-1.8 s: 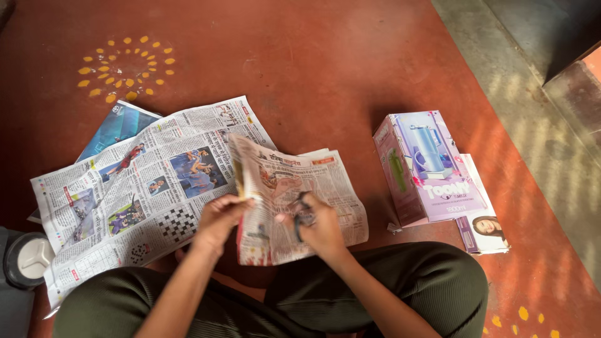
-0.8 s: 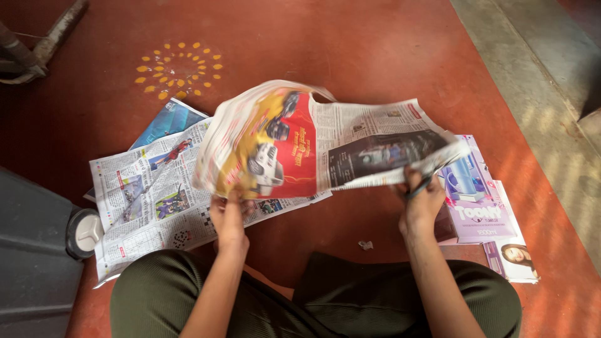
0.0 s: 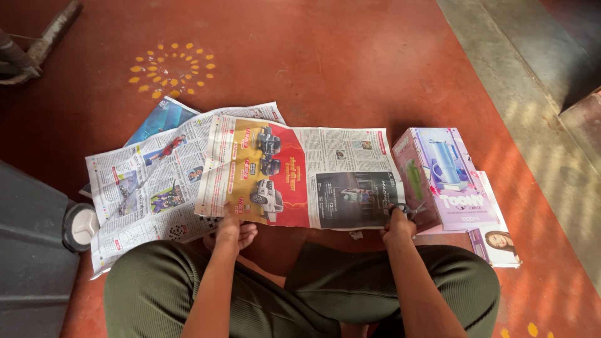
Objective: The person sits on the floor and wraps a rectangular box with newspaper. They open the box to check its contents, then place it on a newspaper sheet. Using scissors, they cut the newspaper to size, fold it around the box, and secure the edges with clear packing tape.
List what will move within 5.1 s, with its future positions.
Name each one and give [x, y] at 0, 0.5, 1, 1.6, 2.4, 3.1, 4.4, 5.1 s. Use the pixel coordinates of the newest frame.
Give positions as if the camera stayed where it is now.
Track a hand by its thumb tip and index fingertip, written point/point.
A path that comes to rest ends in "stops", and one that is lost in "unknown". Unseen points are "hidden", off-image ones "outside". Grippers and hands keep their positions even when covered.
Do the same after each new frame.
newspaper sheet with red and yellow truck ad: [300, 176] [297, 177] [297, 177] [297, 177] [297, 177] [297, 177] [297, 177] [286, 180]
purple Toony tumbler box: [443, 178] [443, 178] [443, 178] [443, 178] [421, 132] [310, 165] stops
black-handled scissors: [398, 209] [304, 205] [286, 194] [274, 183] [277, 182] [252, 188] [407, 162] [375, 110]
left hand: [228, 204]/[249, 222] [297, 209]/[302, 210] [289, 193]/[293, 193] [268, 178]/[271, 182] [270, 178]/[268, 178] [265, 182]/[266, 183] [243, 167]/[249, 160] [228, 182]/[209, 180]
right hand: [390, 203]/[394, 212] [302, 212]/[301, 218] [300, 201]/[295, 206] [428, 194]/[474, 166] [417, 163]/[452, 130] [284, 192]/[321, 158] [424, 163]/[421, 165] [366, 174]/[383, 159]

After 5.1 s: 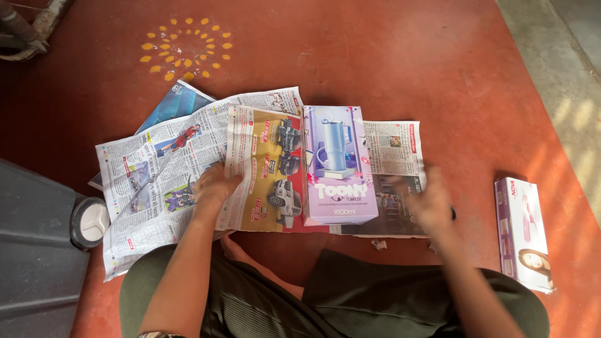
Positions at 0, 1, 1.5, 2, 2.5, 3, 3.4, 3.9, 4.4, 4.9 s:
newspaper sheet with red and yellow truck ad: [305, 175] [355, 205] [354, 202] [362, 201] [362, 199] [357, 199] [364, 198] stops
purple Toony tumbler box: [339, 165] [362, 169] [371, 166] [379, 167] [380, 165] [373, 159] [377, 161] [383, 157] [381, 157] [388, 147]
left hand: [243, 175]/[223, 171] [358, 277]/[361, 290] [287, 214]/[273, 218] [283, 233]/[283, 241] [304, 230]/[306, 206] [308, 238]/[312, 205] [306, 239]/[311, 204] [307, 238]/[310, 201] [305, 238]/[311, 201] [291, 243]/[295, 214]
right hand: [395, 181]/[416, 164] [402, 220]/[383, 169] [359, 202]/[365, 151] [365, 200]/[376, 154] [370, 206]/[372, 143] [376, 198]/[354, 139] [389, 201]/[367, 139] [391, 199]/[375, 137] [390, 196]/[371, 137] [380, 248]/[367, 194]

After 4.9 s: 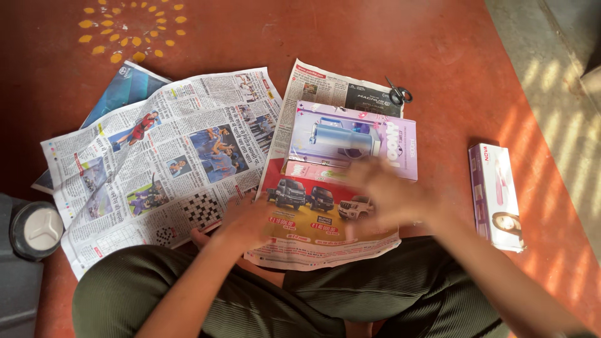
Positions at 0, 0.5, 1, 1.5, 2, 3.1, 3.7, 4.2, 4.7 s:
newspaper sheet with red and yellow truck ad: [333, 186] [327, 191] [345, 150] [355, 145] [353, 145] [353, 148] [335, 148] [343, 184] [343, 184]
large newspaper sheet with sports photos and crossword: [172, 167] [172, 167] [172, 167] [172, 167] [172, 167] [225, 112] [204, 111] [177, 160] [177, 160]
roll of clear packing tape: hidden hidden hidden hidden hidden [176, 160] [143, 176] [174, 175] [306, 215]
left hand: [265, 237]/[268, 207] [255, 190]/[234, 184] [307, 182]/[309, 165] [343, 166]/[345, 141] [332, 173]/[340, 151] [141, 131]/[138, 111] [131, 159]/[125, 149] [127, 169]/[137, 161] [296, 218]/[298, 216]
right hand: [354, 236]/[340, 182] [373, 221]/[371, 216] [400, 139]/[400, 138] [396, 140]/[397, 133] [356, 147]/[362, 119] [364, 148]/[370, 121] [328, 157]/[335, 124] [248, 206]/[242, 181] [339, 210]/[331, 193]

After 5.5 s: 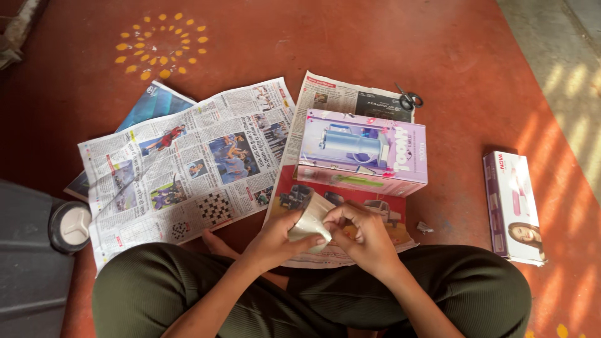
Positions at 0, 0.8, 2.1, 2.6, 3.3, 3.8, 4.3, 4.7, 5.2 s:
newspaper sheet with red and yellow truck ad: [349, 191] [349, 191] [349, 191] [349, 191] [349, 191] [331, 199] [330, 188] stops
roll of clear packing tape: [311, 222] [301, 225] [289, 204] [301, 224] [295, 231] [237, 188] [242, 196] [236, 205] [221, 233]
left hand: [321, 239]/[321, 222] [313, 223]/[294, 201] [297, 226]/[294, 212] [307, 233]/[301, 223] [290, 226]/[288, 220] [229, 178]/[225, 171] [231, 185]/[227, 177] [220, 196]/[219, 190] [212, 242]/[209, 230]
right hand: [332, 226]/[328, 221] [314, 231]/[317, 223] [313, 225]/[304, 212] [313, 230]/[315, 207] [318, 236]/[320, 209] [335, 278]/[331, 262] [353, 218]/[348, 208] [424, 119]/[429, 117] [410, 111]/[421, 104]

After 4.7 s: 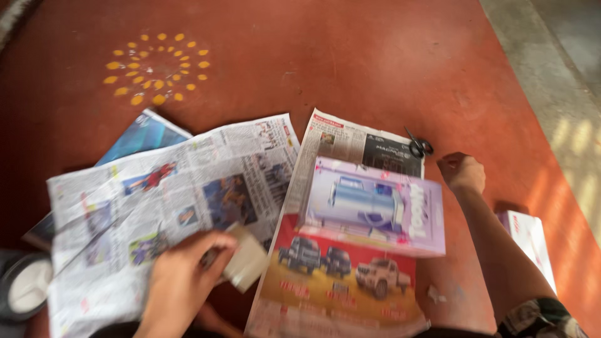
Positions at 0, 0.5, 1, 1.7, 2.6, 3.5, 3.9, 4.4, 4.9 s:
black-handled scissors: [418, 146] [420, 135] [393, 209] [286, 298] [285, 289] [267, 271] [266, 239] [251, 230] [259, 226]
roll of clear packing tape: [241, 257] [220, 283] [258, 257] [264, 283] [259, 283] [244, 284] [254, 294] [254, 294] [231, 262]
short strip of clear tape: hidden hidden hidden hidden hidden [230, 238] [216, 212] [220, 218] [206, 209]
left hand: [226, 252]/[226, 245] [213, 296]/[210, 282] [256, 254]/[255, 245] [257, 277]/[256, 271] [255, 272]/[252, 264] [233, 237]/[232, 232] [191, 205]/[215, 203] [203, 213]/[216, 203] [188, 213]/[198, 202]
right hand: [440, 162]/[445, 159] [424, 151]/[435, 144] [396, 241]/[387, 208] [309, 293]/[308, 256] [308, 290]/[313, 262] [282, 284]/[285, 254] [264, 248]/[279, 230] [250, 248]/[268, 233] [239, 262]/[258, 242]

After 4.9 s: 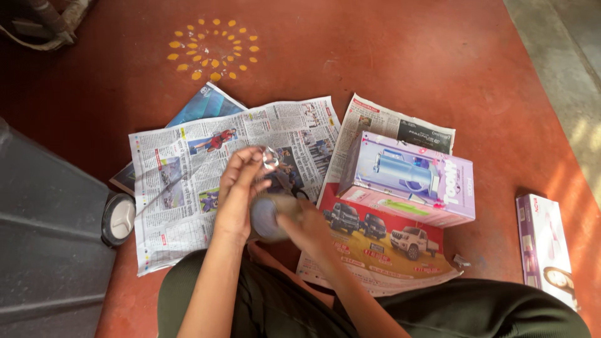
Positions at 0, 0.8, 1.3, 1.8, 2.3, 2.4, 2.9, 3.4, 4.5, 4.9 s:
newspaper sheet with red and yellow truck ad: [383, 211] [371, 209] [389, 204] [408, 172] [398, 167] [396, 169] [395, 165] [398, 171] [391, 169] [392, 168]
short strip of clear tape: [269, 159] [308, 187] [353, 193] [414, 157] [393, 154] [395, 154] [398, 143] [402, 144] [405, 141] [406, 146]
left hand: [255, 158]/[261, 152] [311, 191]/[310, 179] [349, 199]/[352, 190] [413, 165]/[417, 155] [393, 160]/[397, 151] [397, 159]/[398, 149] [399, 152]/[400, 141] [395, 146]/[395, 141] [391, 156]/[382, 140] [392, 163]/[396, 146]
right hand: [281, 218]/[295, 206] [377, 293]/[374, 281] [416, 213]/[424, 211] [436, 171]/[440, 168] [424, 167]/[428, 165] [422, 166]/[426, 165] [422, 159]/[426, 153] [407, 156]/[402, 144] [425, 147]/[421, 149] [418, 150]/[419, 151]

